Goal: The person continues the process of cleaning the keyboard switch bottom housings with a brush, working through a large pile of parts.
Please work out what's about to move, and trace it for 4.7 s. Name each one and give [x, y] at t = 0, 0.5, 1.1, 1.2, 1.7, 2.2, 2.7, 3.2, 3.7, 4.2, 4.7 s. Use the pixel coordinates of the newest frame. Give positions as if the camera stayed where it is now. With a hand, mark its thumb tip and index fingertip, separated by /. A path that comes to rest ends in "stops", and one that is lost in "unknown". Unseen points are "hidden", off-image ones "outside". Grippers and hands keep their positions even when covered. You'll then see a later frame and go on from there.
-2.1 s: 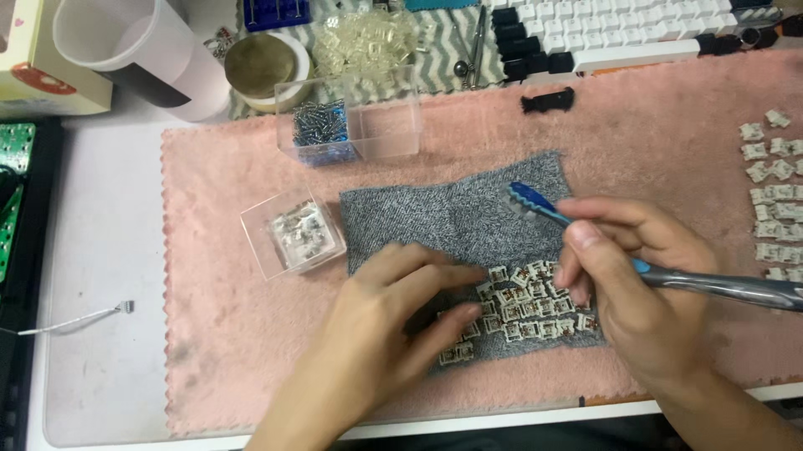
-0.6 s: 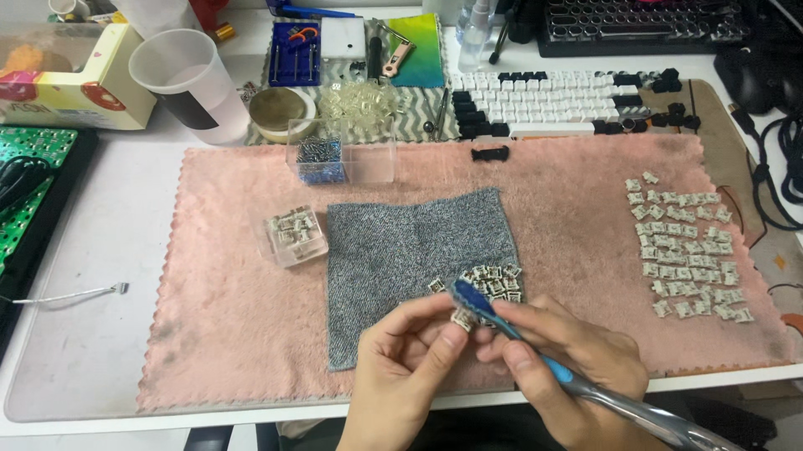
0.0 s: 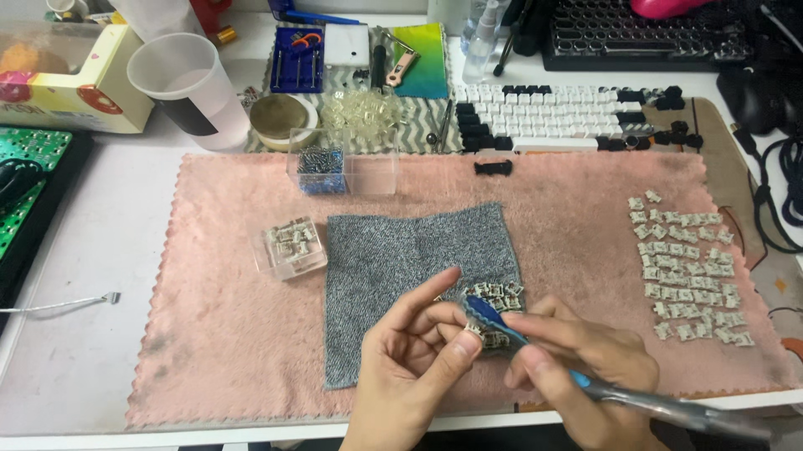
blue and grey toothbrush: [609, 391] [587, 378] [577, 380] [570, 386] [571, 382] [567, 367] [568, 365] [579, 354] [575, 361] [590, 383] [598, 392]
white switch bottom housing: [474, 328] [464, 323] [462, 321] [458, 324] [451, 322] [445, 319] [443, 312] [449, 317] [458, 333] hidden hidden
left hand: [473, 343]/[455, 272] [468, 337]/[440, 266] [466, 332]/[444, 265] [464, 335]/[441, 264] [455, 330]/[421, 247] [448, 327]/[416, 247] [442, 324]/[411, 252] [447, 334]/[405, 255] [454, 344]/[415, 252] [460, 338]/[415, 246] [460, 345]/[408, 252]
right hand: [527, 353]/[505, 316] [511, 348]/[489, 312] [495, 335]/[483, 308] [493, 344]/[479, 317] [487, 347]/[472, 320] [486, 335]/[468, 313] [490, 317]/[478, 294] [503, 321]/[484, 301] [498, 341]/[477, 315] [504, 351]/[481, 326] [511, 358]/[485, 332]

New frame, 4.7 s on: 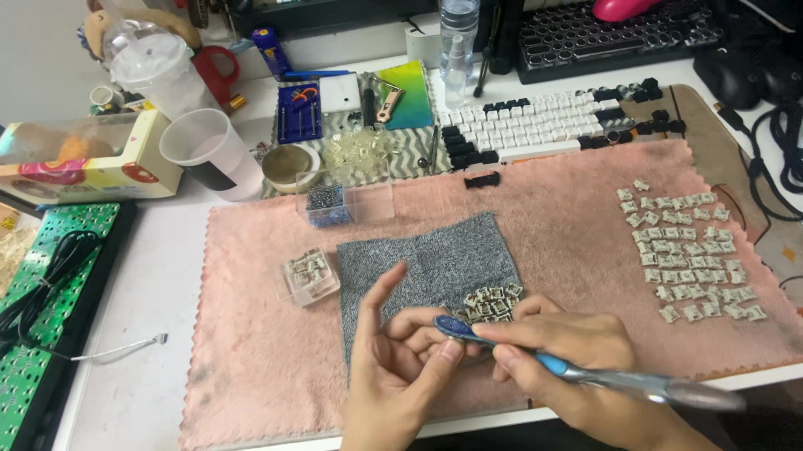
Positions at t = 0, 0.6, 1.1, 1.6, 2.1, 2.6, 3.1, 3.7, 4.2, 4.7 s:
blue and grey toothbrush: [580, 375] [591, 356] [567, 365] [540, 363] [571, 337] [584, 333] [581, 337] [555, 389] [558, 383] [562, 369]
left hand: [456, 347]/[403, 268] [450, 330]/[446, 304] [458, 332]/[449, 306] [432, 318]/[441, 300] [305, 272]/[305, 253] [412, 322]/[413, 295] [442, 314]/[446, 309] [466, 358]/[462, 329] [460, 346]/[441, 296] [462, 346]/[442, 288]
right hand: [500, 352]/[474, 331] [523, 322]/[506, 298] [496, 342]/[470, 318] [480, 334]/[472, 305] [501, 304]/[487, 281] [512, 299]/[500, 276] [513, 298]/[499, 278] [496, 358]/[479, 331] [491, 356]/[464, 328] [486, 352]/[461, 327]

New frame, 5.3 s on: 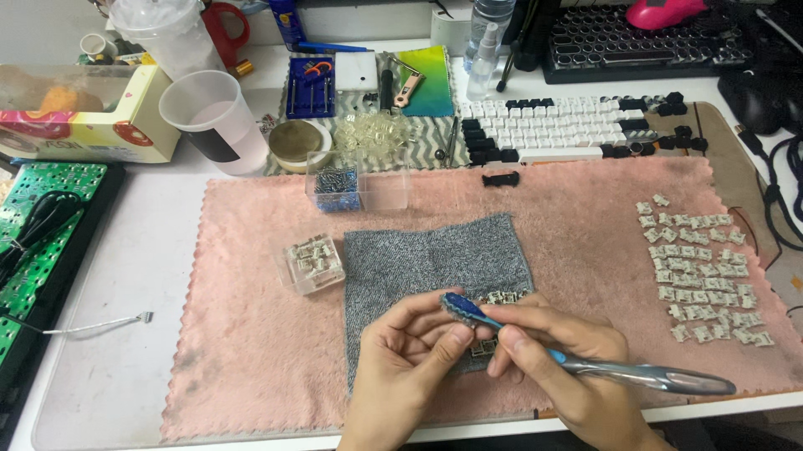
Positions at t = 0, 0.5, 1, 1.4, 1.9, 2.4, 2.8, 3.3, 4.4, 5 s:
blue and grey toothbrush: [577, 365] [584, 368] [578, 378] [578, 378] [581, 380] [591, 363] [596, 364] [606, 373] [599, 413] [598, 409]
white switch bottom housing: [462, 321] [450, 308] [457, 317] [436, 306] [406, 292] hidden hidden hidden hidden hidden
white switch bottom housing: hidden hidden hidden hidden hidden hidden hidden hidden [479, 335] [498, 340]
left hand: [466, 337]/[459, 298] [454, 329]/[454, 281] [461, 330]/[445, 322] [464, 326]/[465, 303] [412, 300]/[409, 281] [280, 268]/[288, 247] [352, 305]/[357, 288] [433, 339]/[430, 332] [486, 356]/[470, 330] [505, 360]/[482, 336]
right hand: [509, 338]/[483, 312] [515, 338]/[488, 308] [507, 341]/[488, 310] [511, 342]/[490, 311] [523, 330]/[510, 305] [544, 309]/[529, 288] [539, 308]/[528, 284] [545, 325]/[531, 296] [535, 365]/[520, 333] [537, 363]/[522, 325]

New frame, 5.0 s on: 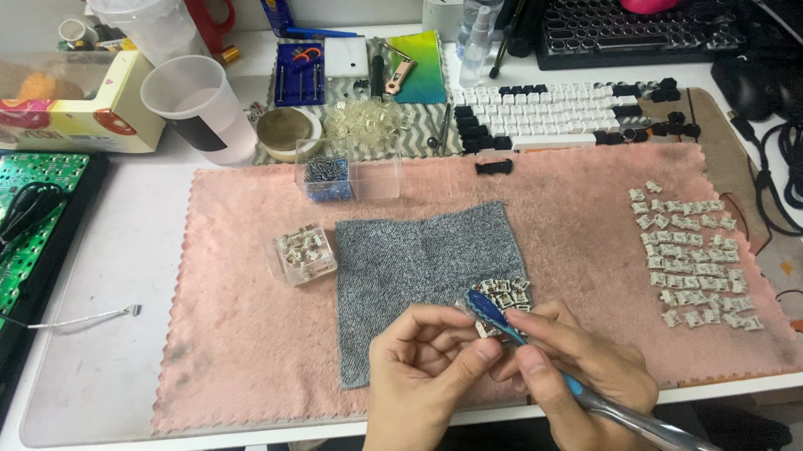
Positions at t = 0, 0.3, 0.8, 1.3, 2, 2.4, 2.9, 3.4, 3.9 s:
blue and grey toothbrush: [585, 396] [582, 394] [570, 384] [565, 386] [568, 381] [568, 388] [595, 367] [584, 333] [565, 322]
white switch bottom housing: [487, 330] [481, 322] [469, 319] [456, 302] [471, 302] [462, 303] [440, 308] hidden hidden
left hand: [494, 349]/[471, 325] [491, 344]/[465, 325] [478, 338]/[454, 322] [460, 317]/[455, 292] [474, 323]/[461, 301] [465, 320]/[449, 311] [438, 316]/[413, 245] [458, 332]/[455, 240] [443, 342]/[476, 249]
right hand: [525, 352]/[510, 314] [523, 351]/[507, 317] [507, 339]/[497, 309] [508, 340]/[497, 308] [511, 331]/[502, 297] [511, 344]/[500, 312] [513, 345]/[481, 318] [501, 323]/[475, 307] [485, 329]/[457, 312]

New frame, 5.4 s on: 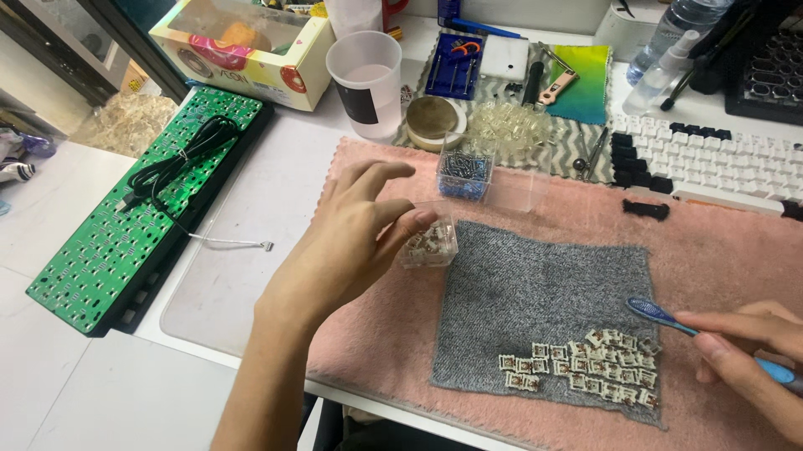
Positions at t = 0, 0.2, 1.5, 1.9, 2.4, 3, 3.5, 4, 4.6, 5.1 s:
blue and grey toothbrush: [772, 371] [771, 371] [797, 409] outside [787, 450] [745, 423] [727, 448] [793, 438] outside outside
white switch bottom housing: [507, 362] [507, 362] [520, 360] [560, 318] [625, 357] [615, 337] [610, 332] [606, 321] [579, 311] hidden
left hand: [431, 222]/[414, 227] [427, 222]/[431, 222] [495, 371]/[515, 360] [539, 325]/[557, 319] [604, 364]/[609, 365] [603, 341]/[613, 351] [597, 338]/[614, 336] [590, 334]/[602, 323] [572, 325]/[561, 294] [605, 374]/[588, 329]
right hand: [711, 348]/[679, 319] [709, 348]/[676, 320] [680, 356]/[658, 323] [696, 354]/[676, 319] [692, 393]/[661, 350] [650, 365]/[631, 331] [661, 366]/[640, 332] [685, 344]/[676, 313] [696, 361]/[671, 327] [673, 384]/[647, 354]

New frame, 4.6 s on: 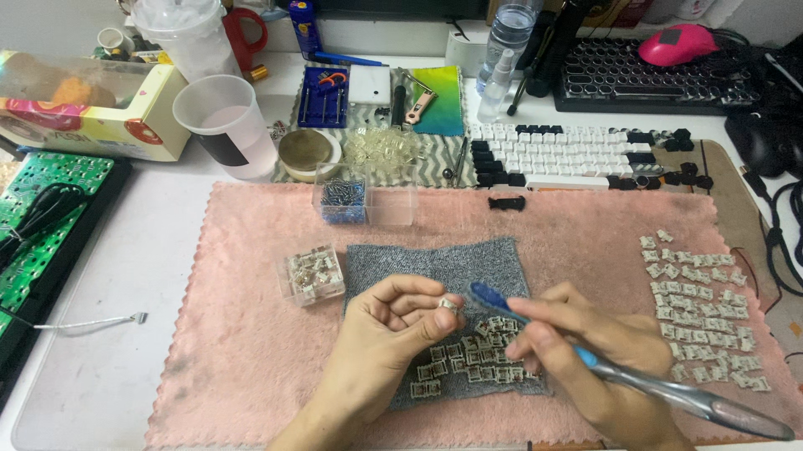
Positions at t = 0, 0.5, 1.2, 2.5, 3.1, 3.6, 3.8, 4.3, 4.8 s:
blue and grey toothbrush: [615, 372] [607, 373] [575, 367] [689, 369] [683, 379] [652, 397] [630, 395] [585, 411] [566, 406]
white switch bottom housing: hidden hidden hidden hidden [519, 306] [477, 340] [470, 338] hidden hidden
left hand: [450, 319]/[441, 292] [473, 358]/[457, 320] [458, 326]/[455, 292] [536, 342]/[534, 316] [540, 323]/[524, 308] [481, 357]/[477, 326] [473, 361]/[470, 330] [462, 357]/[454, 317] [466, 341]/[481, 322]
right hand: [534, 327]/[512, 302] [519, 352]/[495, 332] [512, 332]/[494, 305] [619, 315]/[604, 292] [614, 327]/[598, 297] [579, 333]/[564, 303] [557, 331]/[545, 290] [516, 357]/[515, 345] [504, 358]/[489, 328]

